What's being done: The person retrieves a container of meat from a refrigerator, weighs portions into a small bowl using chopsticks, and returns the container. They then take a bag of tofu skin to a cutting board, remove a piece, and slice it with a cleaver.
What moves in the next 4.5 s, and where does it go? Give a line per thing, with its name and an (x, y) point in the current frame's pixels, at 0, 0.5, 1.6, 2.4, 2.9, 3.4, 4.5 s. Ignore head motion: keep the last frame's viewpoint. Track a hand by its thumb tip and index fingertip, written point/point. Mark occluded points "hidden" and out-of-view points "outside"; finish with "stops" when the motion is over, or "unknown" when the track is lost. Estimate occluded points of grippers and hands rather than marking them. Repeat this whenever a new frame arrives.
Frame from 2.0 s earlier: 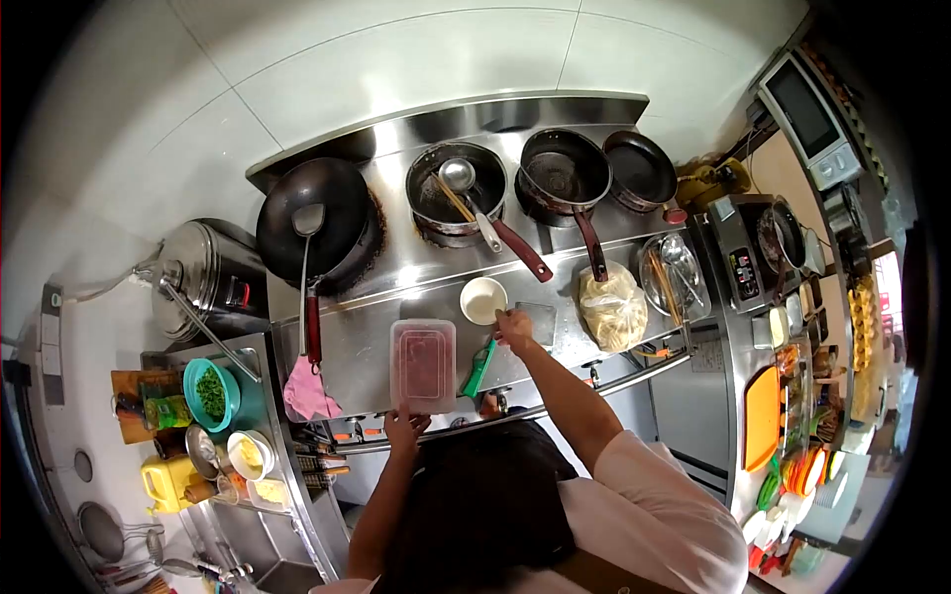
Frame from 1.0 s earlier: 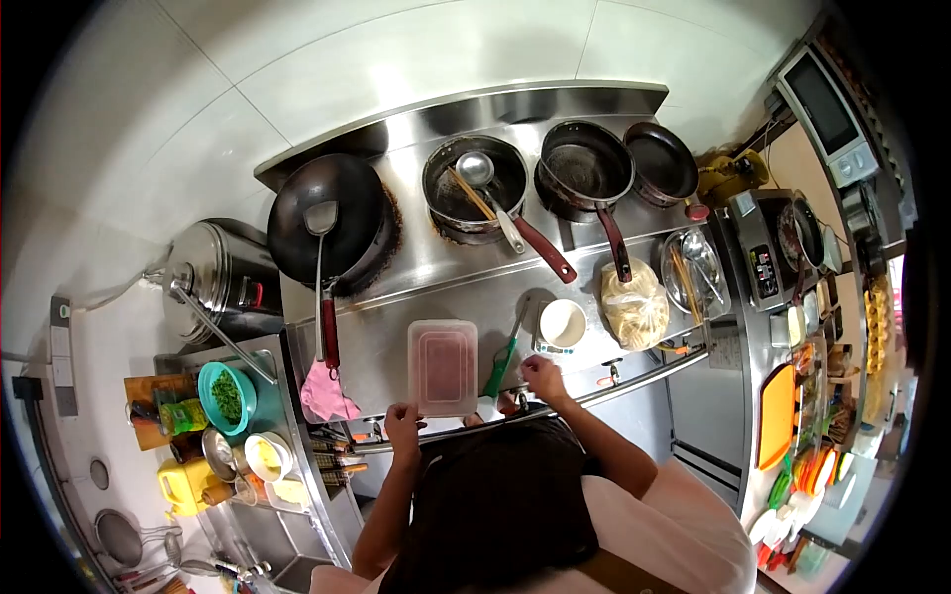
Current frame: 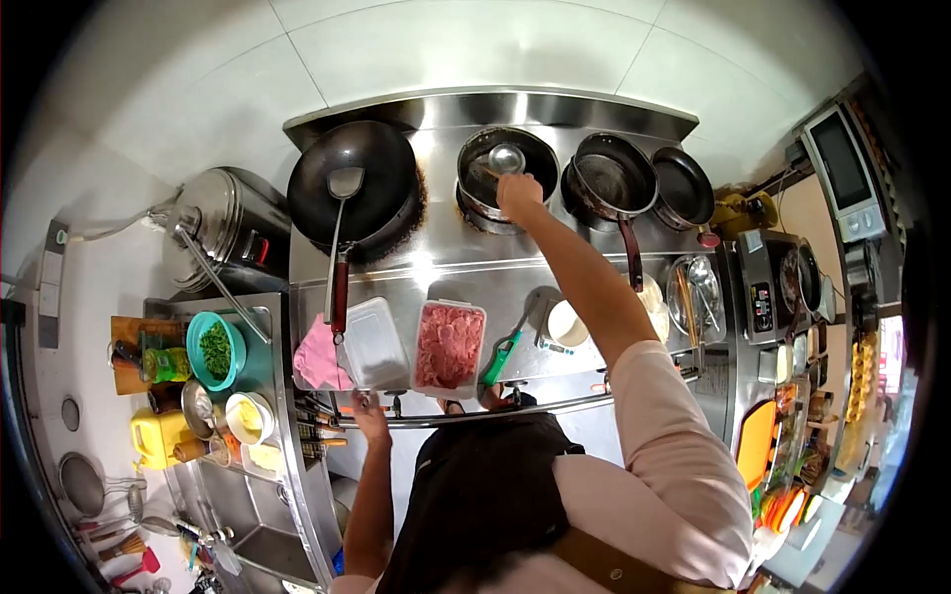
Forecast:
pair of wooden chopsticks: (490, 172) (535, 351) (521, 345) (468, 375) (483, 366) (452, 352) (472, 381)
left hand: (374, 393)/(360, 386) (437, 378)/(442, 376) (439, 373)/(443, 371) (439, 376)/(443, 375) (438, 379)/(440, 374) (440, 376)/(438, 367) (432, 375)/(428, 361)
right hand: (505, 190)/(508, 190) (544, 377)/(548, 369) (539, 375)/(544, 363) (468, 383)/(473, 377) (465, 373)/(468, 365) (442, 357)/(444, 353) (472, 386)/(476, 384)

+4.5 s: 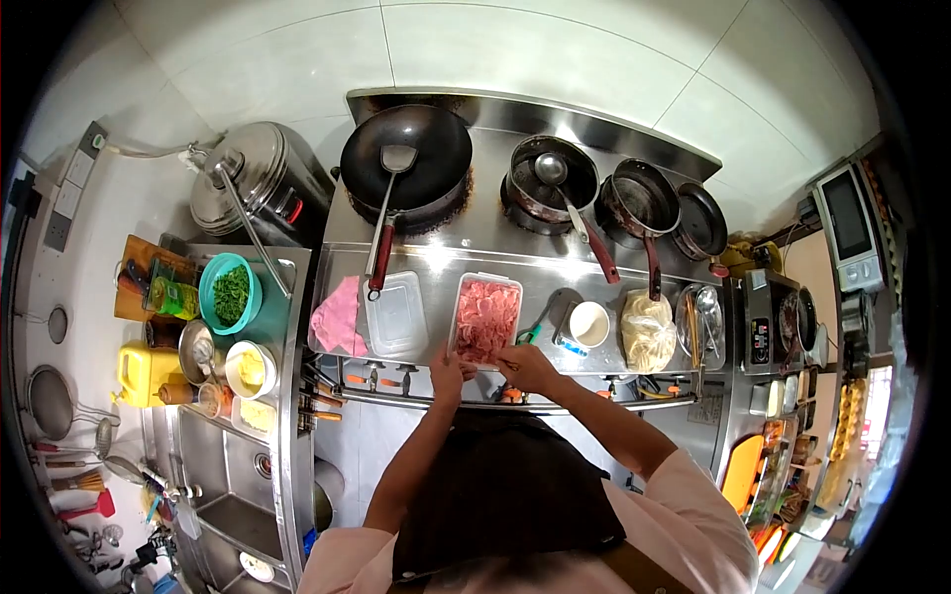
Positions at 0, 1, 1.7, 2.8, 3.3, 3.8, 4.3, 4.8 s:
pair of wooden chopsticks: (498, 358) (533, 335) (503, 352) (550, 352) (620, 348) (623, 326) (623, 324) (598, 327)
portion of raw meat slices: hidden hidden hidden (512, 343) (602, 325) (594, 324) stops
left hand: (455, 352)/(452, 339) (456, 354)/(447, 340) (459, 358)/(450, 340) (479, 365)/(469, 344) stops
right hand: (498, 362)/(502, 361) (522, 340)/(521, 338) (513, 345)/(505, 344) (574, 350)/(562, 348) (648, 354)/(637, 350) (632, 318)/(629, 321) (640, 320)/(636, 321) (595, 327)/(588, 323)

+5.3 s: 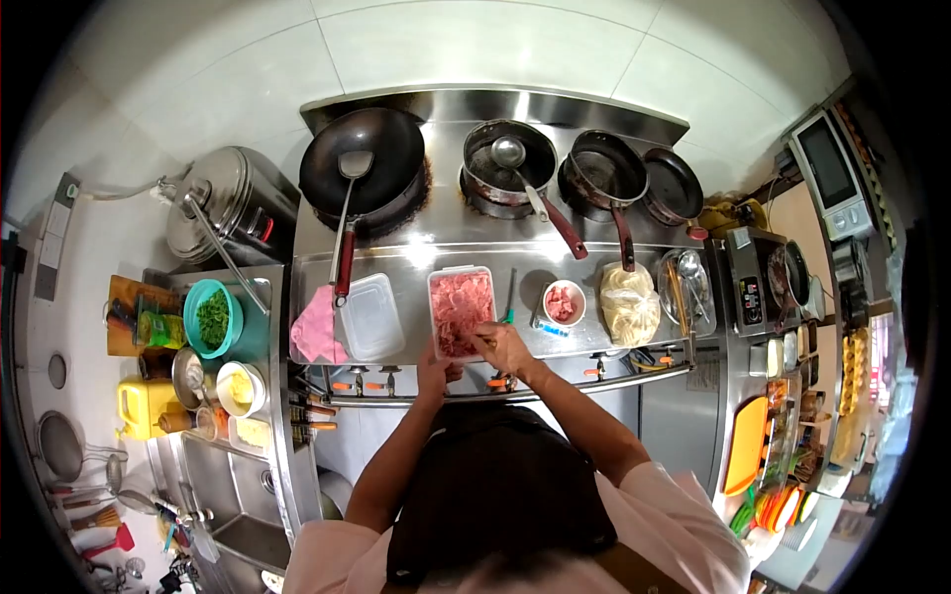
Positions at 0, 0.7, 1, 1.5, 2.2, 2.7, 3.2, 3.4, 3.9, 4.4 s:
pair of wooden chopsticks: (475, 336) (480, 334) (484, 341) (504, 339) (591, 311) (602, 298) (599, 302) (553, 312) (484, 336) (502, 339)
right hand: (473, 339)/(475, 336) (476, 337)/(476, 334) (497, 331)/(490, 335) (535, 330)/(522, 333) (608, 313)/(602, 309) (620, 297)/(615, 295) (614, 301)/(609, 298) (575, 308)/(568, 305) (483, 337)/(480, 336) (535, 329)/(525, 331)

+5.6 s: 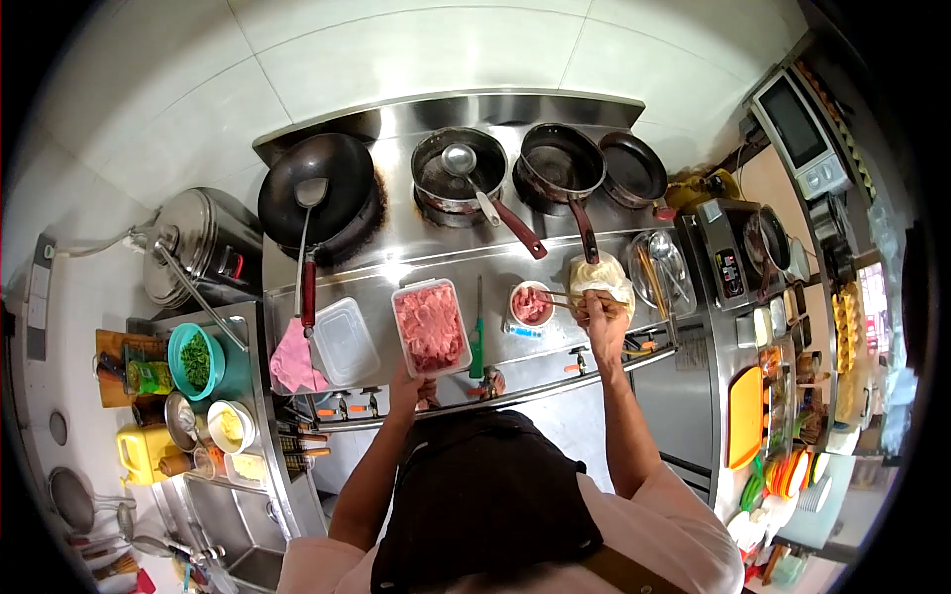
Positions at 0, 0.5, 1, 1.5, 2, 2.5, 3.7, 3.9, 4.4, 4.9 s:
translucent plastic lid: (346, 343) (346, 343) (346, 343) (343, 342) (348, 357) (425, 327) stops
pair of wooden chopsticks: (562, 298) (539, 309) (488, 330) (500, 336) (497, 335) (498, 315) stops
left hand: (422, 375)/(412, 356) (421, 375)/(407, 356) (422, 375)/(408, 354) (349, 378)/(342, 392) (354, 397)/(349, 395) (413, 371)/(394, 357) (422, 373)/(400, 355) (416, 375)/(398, 359) (410, 363)/(399, 355) (403, 290)/(391, 286)
right hand: (592, 295)/(584, 297) (548, 309)/(540, 305) (508, 326)/(502, 324) (529, 330)/(523, 327) (528, 334)/(522, 331) (501, 338)/(499, 328) (468, 342)/(467, 324) (467, 343)/(467, 325) (468, 340)/(467, 324) (466, 343)/(468, 343)

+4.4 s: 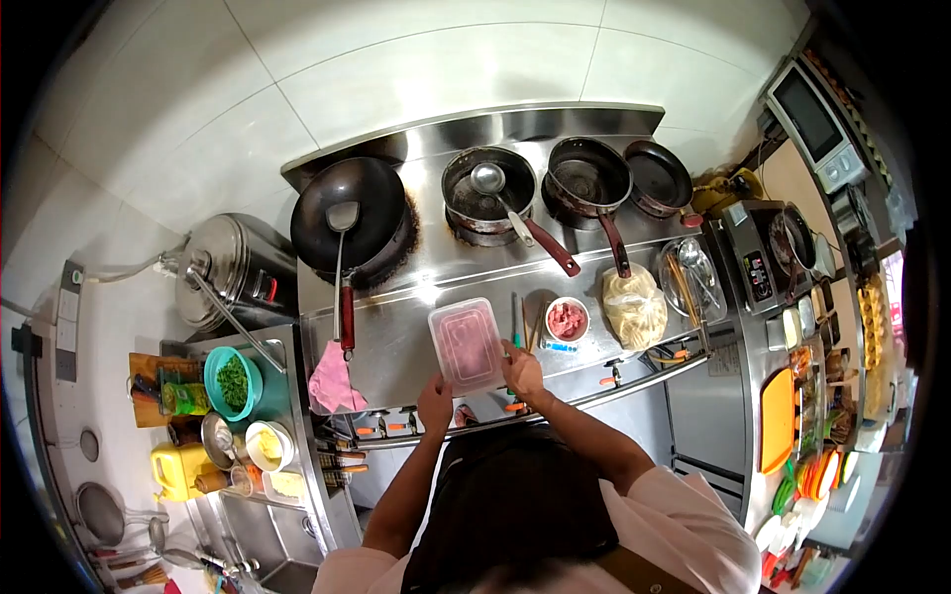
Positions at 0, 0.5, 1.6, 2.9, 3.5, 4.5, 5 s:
plastic container of meat: (470, 347) (469, 347) (484, 428) (713, 547) (720, 443) hidden hidden
translucent plastic lid: (468, 345) (469, 344) (479, 423) (716, 545) (727, 440) hidden hidden
stainless steel refrigerator door: (713, 411) (713, 411) (713, 411) (712, 436) (682, 430) (702, 430) (713, 404)
left hand: (449, 382)/(437, 374) (440, 311)/(428, 307) (438, 384)/(431, 397) (712, 503)/(709, 497) (652, 486)/(648, 484) (698, 509)/(699, 492) (571, 480)/(563, 470)
right hand: (505, 359)/(504, 342) (503, 361)/(505, 360) (509, 431)/(507, 414) (704, 574)/(695, 571) (732, 461)/(722, 454) (682, 531)/(679, 533) (692, 494)/(687, 492)

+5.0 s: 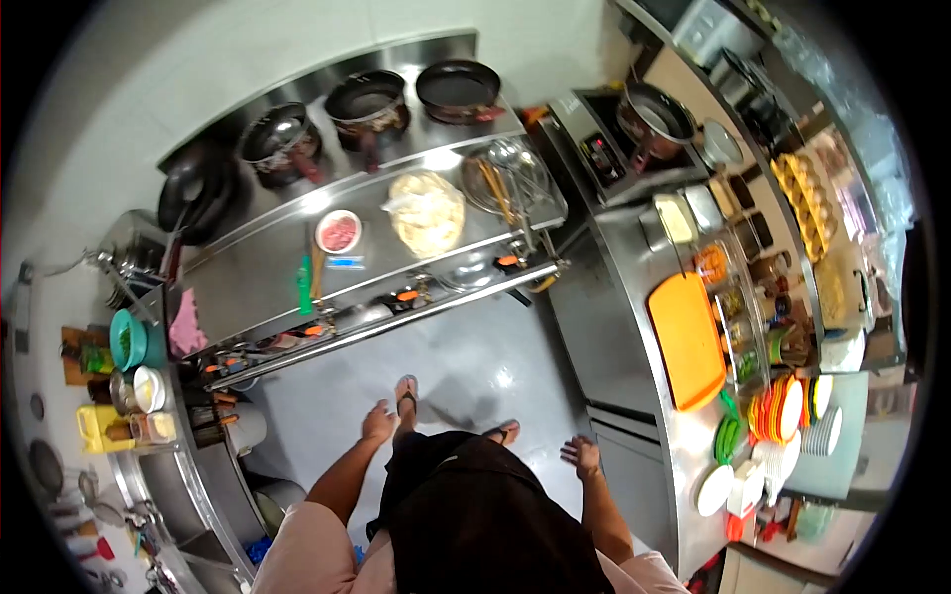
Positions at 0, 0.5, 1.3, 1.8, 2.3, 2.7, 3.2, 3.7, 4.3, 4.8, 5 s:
pair of wooden chopsticks: (316, 273) (316, 273) (316, 273) (308, 246) (310, 250) (264, 258) (288, 250) (297, 253) (318, 226) (314, 222) (323, 213)
green long-neck lighter: (305, 279) (305, 279) (305, 266) (286, 273) (262, 286) (264, 293) stops
left hand: (396, 416)/(389, 404) (325, 420)/(319, 412) (308, 287)/(294, 281) (293, 291)/(278, 282) (265, 305)/(247, 295) (263, 309)/(249, 296) (249, 312)/(238, 298) (238, 324)/(225, 313) stops
right hand: (574, 439)/(572, 437) (501, 418)/(503, 416) (447, 343)/(449, 348) (307, 281)/(305, 277) (302, 285)/(295, 287) (251, 256)/(256, 259) (279, 238)/(288, 241) (286, 241)/(293, 248) (300, 212)/(306, 215) (296, 208)/(301, 213) (305, 208)/(312, 212)

